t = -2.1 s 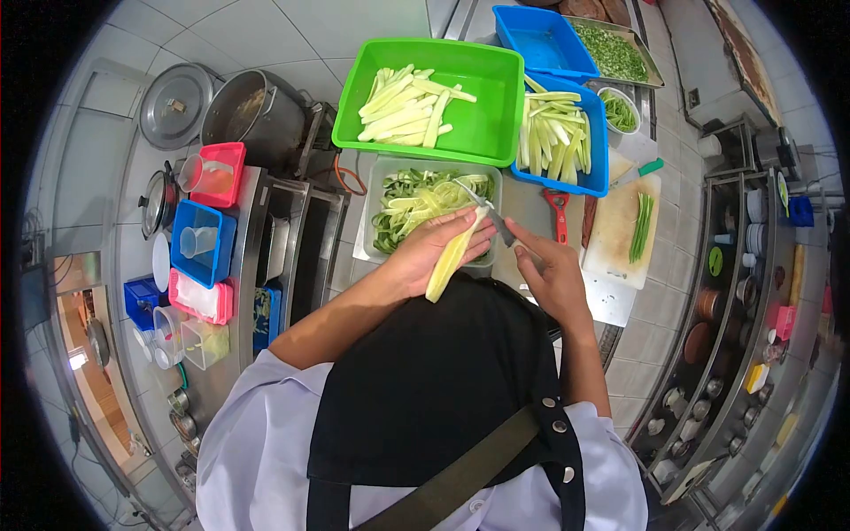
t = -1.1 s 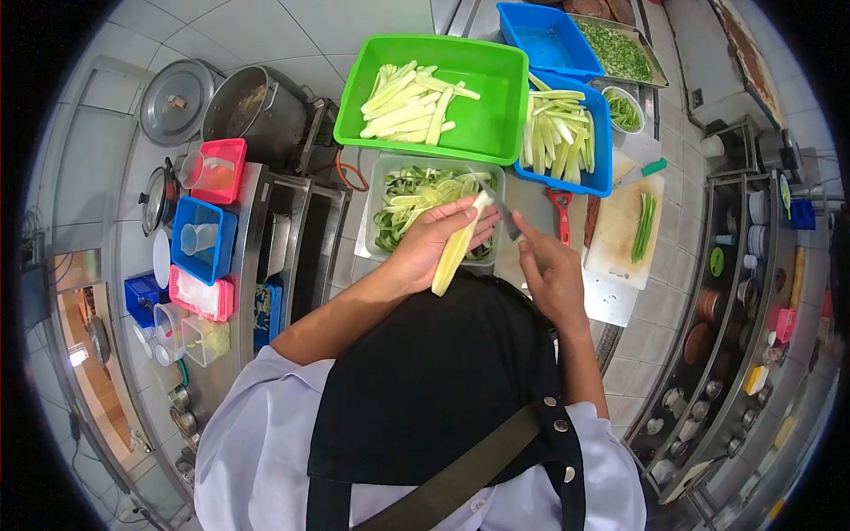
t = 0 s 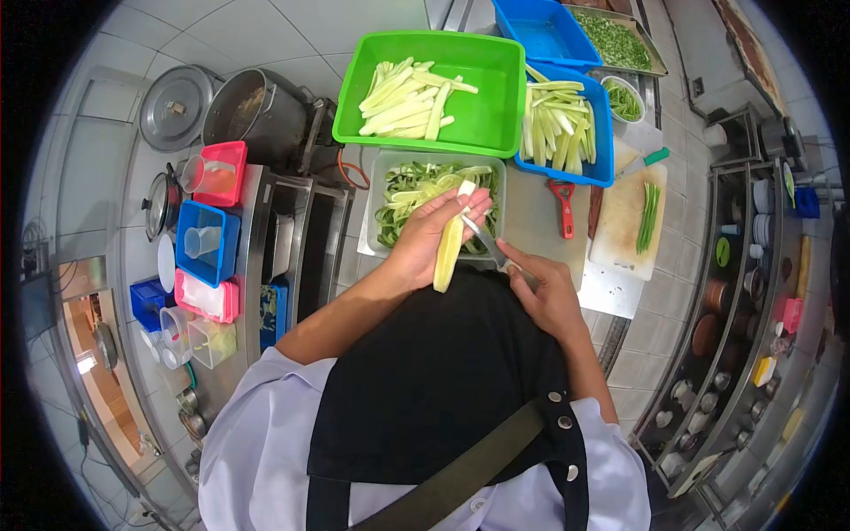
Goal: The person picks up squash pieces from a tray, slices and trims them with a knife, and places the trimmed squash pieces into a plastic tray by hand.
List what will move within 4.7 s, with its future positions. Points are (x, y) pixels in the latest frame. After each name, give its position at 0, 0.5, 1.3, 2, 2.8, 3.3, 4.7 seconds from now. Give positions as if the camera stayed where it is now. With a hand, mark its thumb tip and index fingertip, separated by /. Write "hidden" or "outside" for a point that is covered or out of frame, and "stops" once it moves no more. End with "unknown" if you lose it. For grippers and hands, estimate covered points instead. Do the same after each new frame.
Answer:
white-handled kitchen knife: (495, 252) (494, 264) (492, 261) (488, 276) (496, 261) (508, 251) (525, 261)
pale peeled squash strip: (452, 236) (450, 236) (451, 228) (450, 216) (430, 174) (422, 198) hidden
left hand: (461, 195)/(476, 189) (461, 193)/(478, 189) (460, 200)/(486, 196) (458, 187)/(485, 182) (432, 196)/(441, 168) (439, 172)/(454, 191) (395, 61)/(390, 56)
right hand: (512, 272)/(501, 240) (514, 283)/(498, 251) (515, 283)/(499, 252) (514, 294)/(494, 266) (521, 282)/(505, 254) (529, 273)/(517, 245) (543, 286)/(536, 254)

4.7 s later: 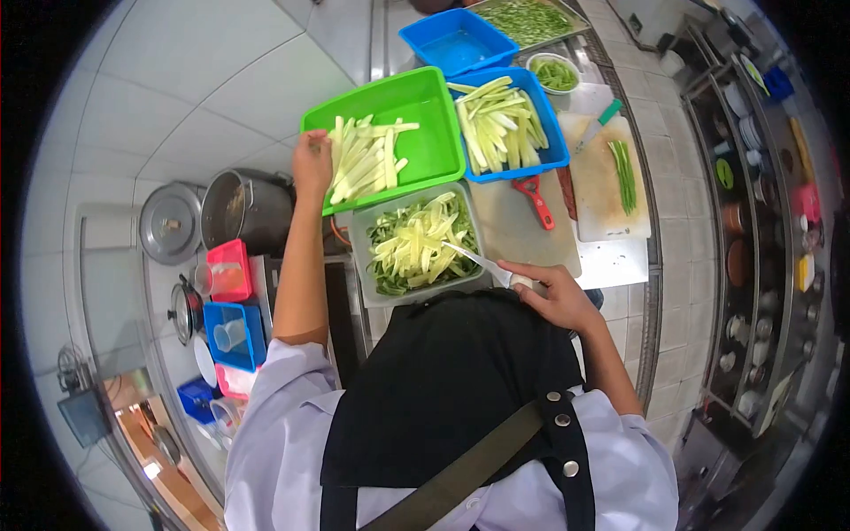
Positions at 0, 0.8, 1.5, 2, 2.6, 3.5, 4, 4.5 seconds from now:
white-handled kitchen knife: (494, 269) (564, 337) (542, 265) (452, 242) (425, 266) (407, 259) (409, 247) (400, 250)
pale peeled squash strip: hidden hidden (463, 194) (398, 282) (389, 279) (368, 265) (367, 256) (369, 252)
left hand: (327, 134)/(322, 131) (518, 144)/(526, 138) (464, 167)/(495, 175) (386, 257)/(419, 231) (381, 256)/(412, 237) (363, 246)/(392, 229) (362, 238)/(394, 222) (365, 236)/(394, 217)
right hand: (519, 287)/(502, 259) (568, 361)/(572, 333) (553, 301)/(549, 268) (480, 258)/(453, 231) (453, 279)/(428, 254) (427, 275)/(411, 250) (430, 262)/(412, 237) (418, 268)/(404, 243)

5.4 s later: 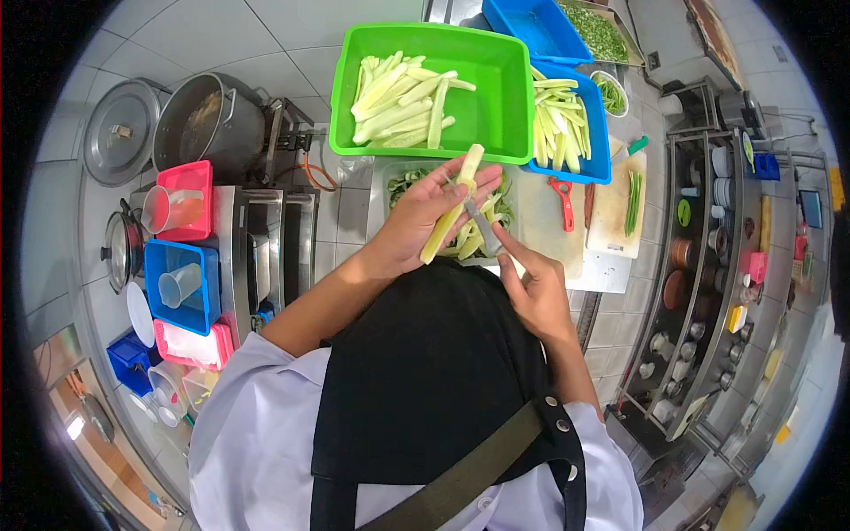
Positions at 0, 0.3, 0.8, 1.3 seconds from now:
pale peeled squash strip: (454, 204) (452, 197) (443, 191) (453, 197)
left hand: (464, 181)/(476, 156) (466, 177)/(476, 150) (457, 169)/(464, 142) (462, 167)/(482, 151)

